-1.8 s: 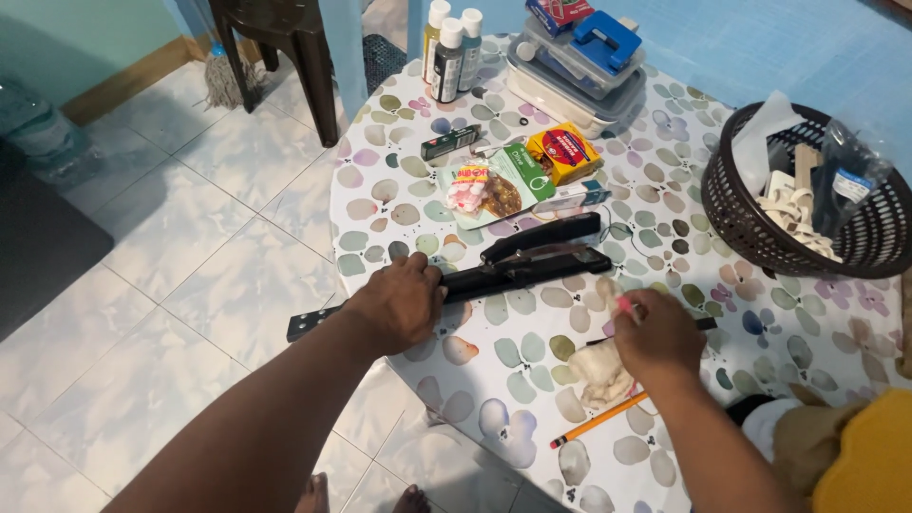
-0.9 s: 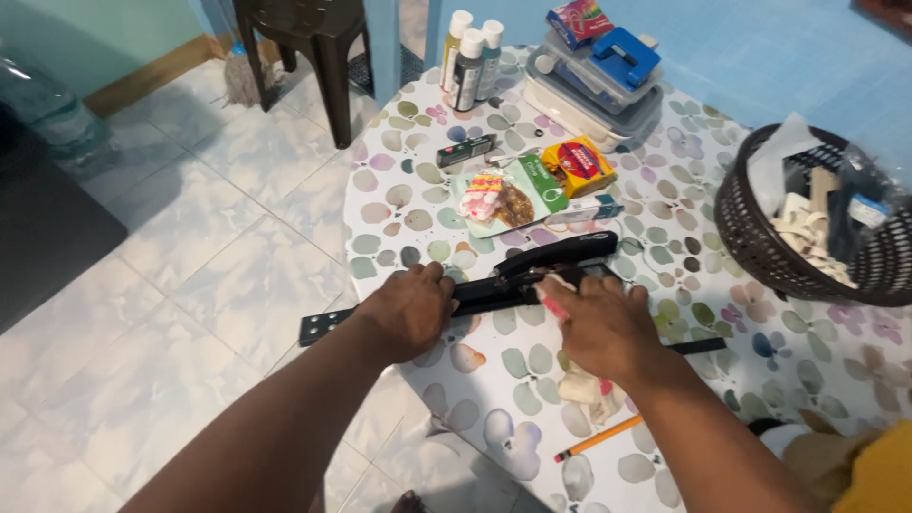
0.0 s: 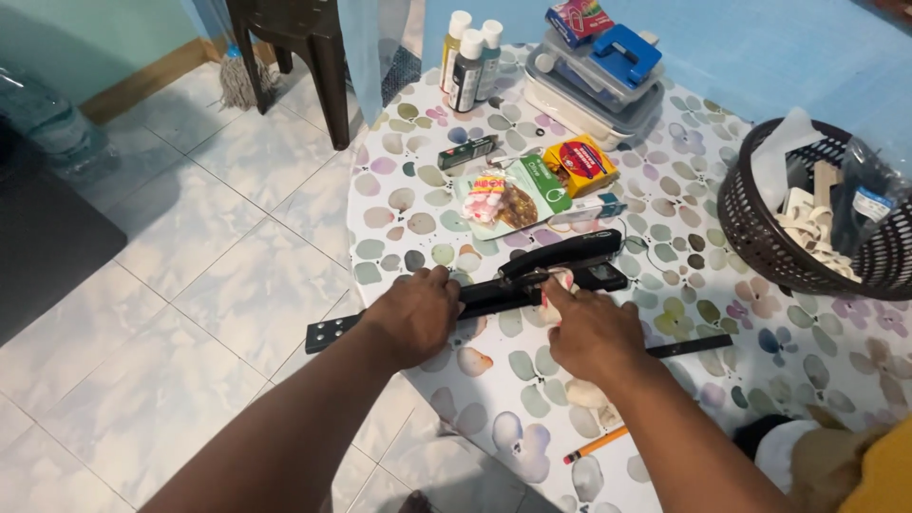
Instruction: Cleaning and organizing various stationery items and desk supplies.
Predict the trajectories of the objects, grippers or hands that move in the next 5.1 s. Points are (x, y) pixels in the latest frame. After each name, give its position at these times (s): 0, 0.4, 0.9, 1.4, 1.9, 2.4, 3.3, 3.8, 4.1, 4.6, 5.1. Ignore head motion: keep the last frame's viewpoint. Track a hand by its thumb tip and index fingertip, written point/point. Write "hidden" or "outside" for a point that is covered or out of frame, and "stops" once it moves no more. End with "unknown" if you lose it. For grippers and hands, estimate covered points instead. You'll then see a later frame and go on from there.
black long-reach stapler: (487, 296) (481, 294) (484, 295) (484, 297) (483, 297) (484, 295) (492, 309) (479, 296) (441, 266) (291, 230) outside
cream cloth with pink marks: (581, 390) (591, 363) (590, 371) (597, 349) (528, 288) (528, 279) (596, 354) (596, 359) (596, 359) hidden hidden
left hand: (454, 310)/(445, 299) (451, 303)/(444, 296) (450, 305)/(447, 296) (452, 307)/(446, 299) (456, 304)/(445, 300) (454, 302)/(447, 299) (466, 317)/(442, 310) (433, 329)/(426, 290) (390, 295)/(385, 262) (229, 265)/(216, 233) outside
right hand: (555, 333)/(552, 284) (567, 316)/(544, 283) (571, 321)/(563, 273) (603, 303)/(595, 288) (532, 338)/(520, 289) (537, 314)/(532, 294) (608, 329)/(637, 283) (627, 298)/(667, 252) (661, 215)/(627, 202) (497, 119)/(477, 148) (138, 31)/(179, 87)

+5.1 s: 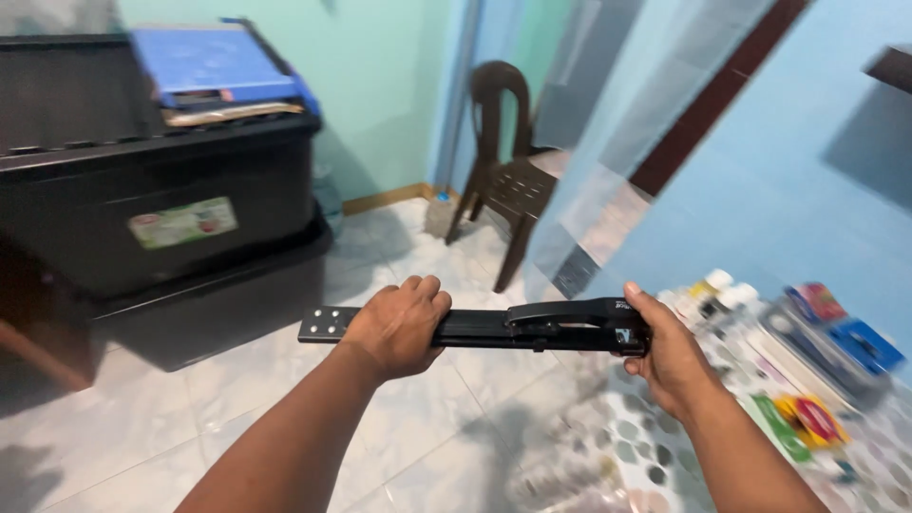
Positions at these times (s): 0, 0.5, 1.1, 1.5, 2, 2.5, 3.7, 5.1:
black long-reach stapler: (482, 329) (284, 290) (150, 228) (77, 205) (23, 152) (10, 108) (130, 92) (183, 52)
left hand: (436, 343)/(435, 317) (223, 315)/(209, 284) (77, 255)/(59, 216) (9, 222)/outside outside outside (138, 96)/(117, 115) (144, 50)/(139, 32)
right hand: (634, 288)/(616, 310) (420, 218)/(414, 247) (276, 134)/(282, 164) (190, 97)/(202, 121) (78, 72)/(138, 82) (69, 55)/(104, 33) (102, 71)/(121, 65) (198, 34)/(206, 27)

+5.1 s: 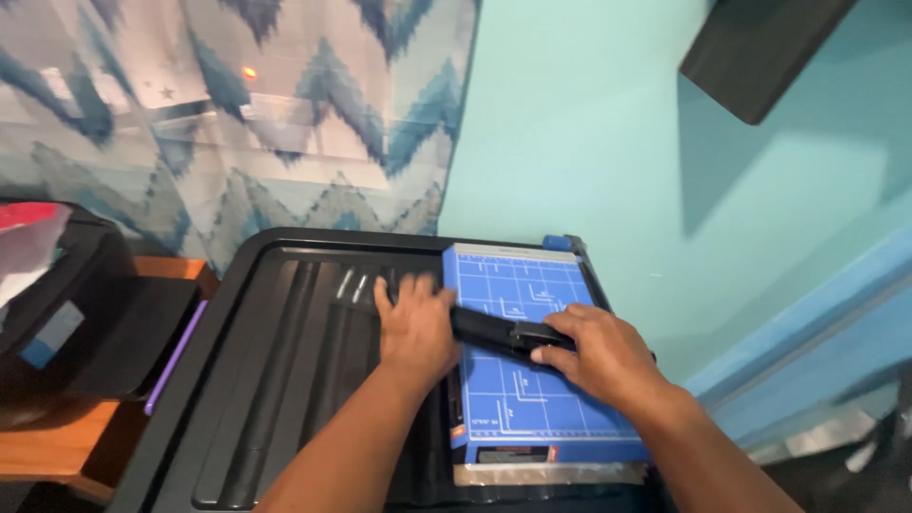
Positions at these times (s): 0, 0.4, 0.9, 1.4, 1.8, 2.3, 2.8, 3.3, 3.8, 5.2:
black long-reach stapler: (492, 331) (580, 311) (589, 324) (581, 326) (577, 319) (573, 319) (566, 313) (564, 297) (564, 297) hidden
left hand: (453, 350)/(452, 310) (536, 376)/(525, 320) (581, 438)/(563, 357) (592, 454)/(572, 360) (595, 456)/(573, 363) (596, 458)/(569, 358) (576, 457)/(559, 353) (584, 498)/(575, 374) outside/(735, 471) unknown
right hand: (537, 357)/(543, 330) (592, 326)/(611, 333) (597, 338)/(618, 345) (585, 337)/(606, 343) (579, 337)/(590, 346) (572, 348)/(596, 330) (572, 357)/(607, 319) (593, 408)/(643, 369) outside unknown

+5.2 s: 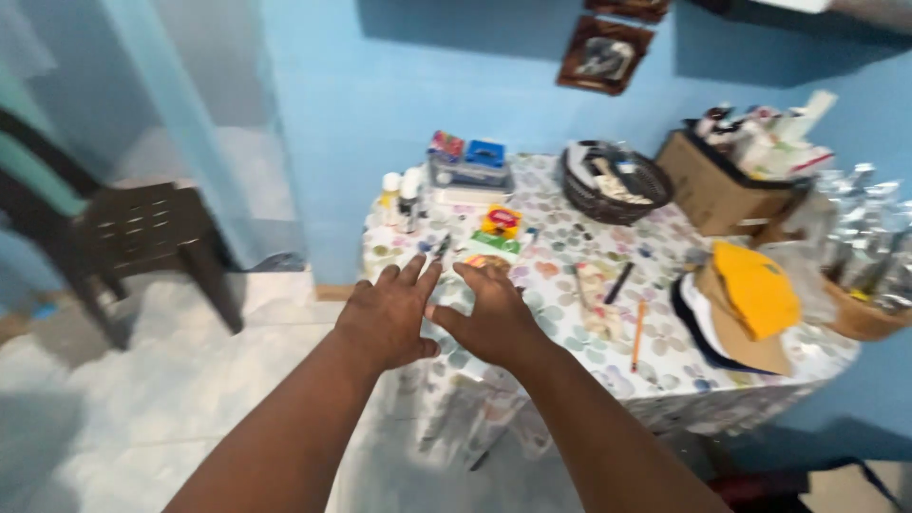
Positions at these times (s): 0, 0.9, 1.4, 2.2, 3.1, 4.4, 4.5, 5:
cream cloth with pink marks: (596, 299) (596, 299) (595, 275) (617, 267) (617, 267) (598, 274) (597, 274) (617, 262)
dark flat ruler strip: (618, 282) (618, 282) (618, 282) (616, 273) (615, 268) (552, 223) (549, 224) (559, 223)
left hand: (432, 356)/(433, 265) (517, 318)/(520, 246) (599, 299)/(593, 248) (587, 294)/(577, 258) (586, 285)/(570, 260) (552, 251)/(550, 254) (549, 251)/(548, 252) (543, 250)/(548, 250)
right hand: (433, 317)/(461, 266) (528, 285)/(541, 259) (599, 275)/(599, 268) (602, 283)/(607, 275) (614, 272)/(630, 261) (586, 287)/(590, 278) (588, 275)/(588, 277) (574, 217)/(573, 216)

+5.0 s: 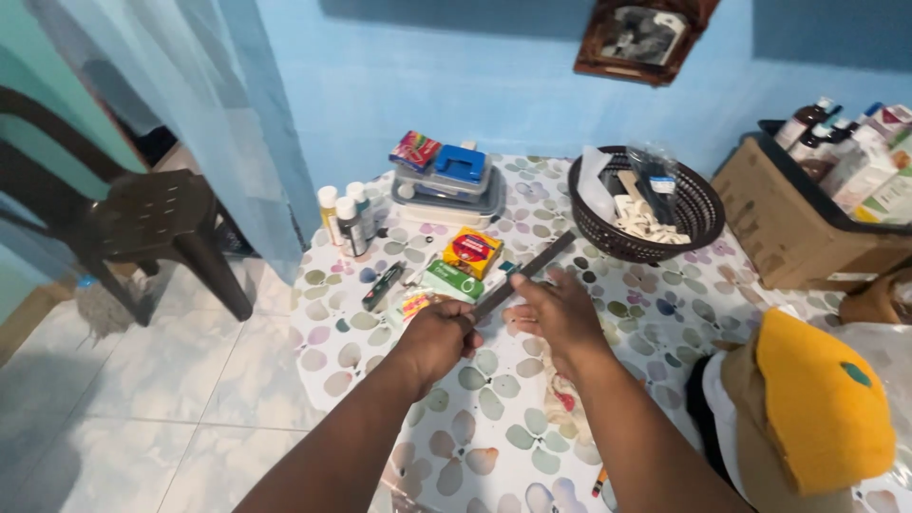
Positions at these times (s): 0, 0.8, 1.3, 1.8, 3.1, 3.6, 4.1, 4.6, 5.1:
dark flat ruler strip: (522, 275) (305, 265) (59, 238) outside outside outside outside outside outside
left hand: (470, 320)/(480, 320) (238, 313)/(256, 307) (31, 326)/(66, 309) outside outside outside outside outside outside
right hand: (519, 280)/(533, 272) (341, 258)/(349, 244) (79, 251)/(119, 268) outside outside outside outside outside outside

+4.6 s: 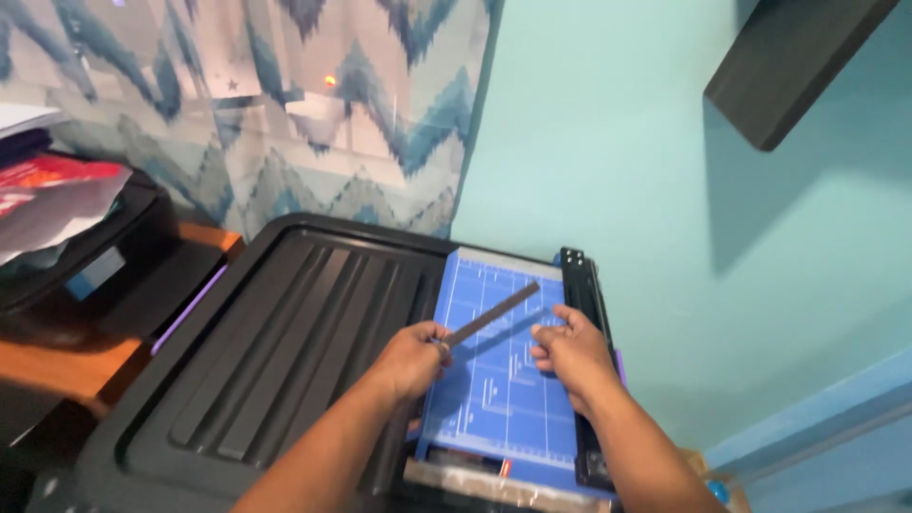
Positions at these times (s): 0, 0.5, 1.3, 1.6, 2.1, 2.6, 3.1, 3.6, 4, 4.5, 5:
dark flat ruler strip: (490, 315) (490, 272) (489, 267) (489, 269) (484, 267) (478, 259) (480, 257) (482, 258) (496, 263) stops
left hand: (447, 348)/(455, 350) (449, 278)/(450, 284) (449, 264)/(454, 260) (449, 266)/(457, 259) (442, 264)/(433, 251) (450, 264)/(444, 259) (450, 263)/(447, 256) (459, 281)/(450, 261) (457, 307)/(446, 280) (463, 352)/(453, 315) (434, 417)/(432, 370)
right hand: (534, 330)/(555, 310) (533, 294)/(553, 279) (527, 279)/(534, 272) (520, 286)/(528, 277) (522, 297)/(528, 284) (500, 289)/(507, 275) (507, 288)/(512, 272) (504, 299)/(511, 277) (500, 319)/(507, 292) (507, 362)/(514, 335) (475, 432)/(497, 401)

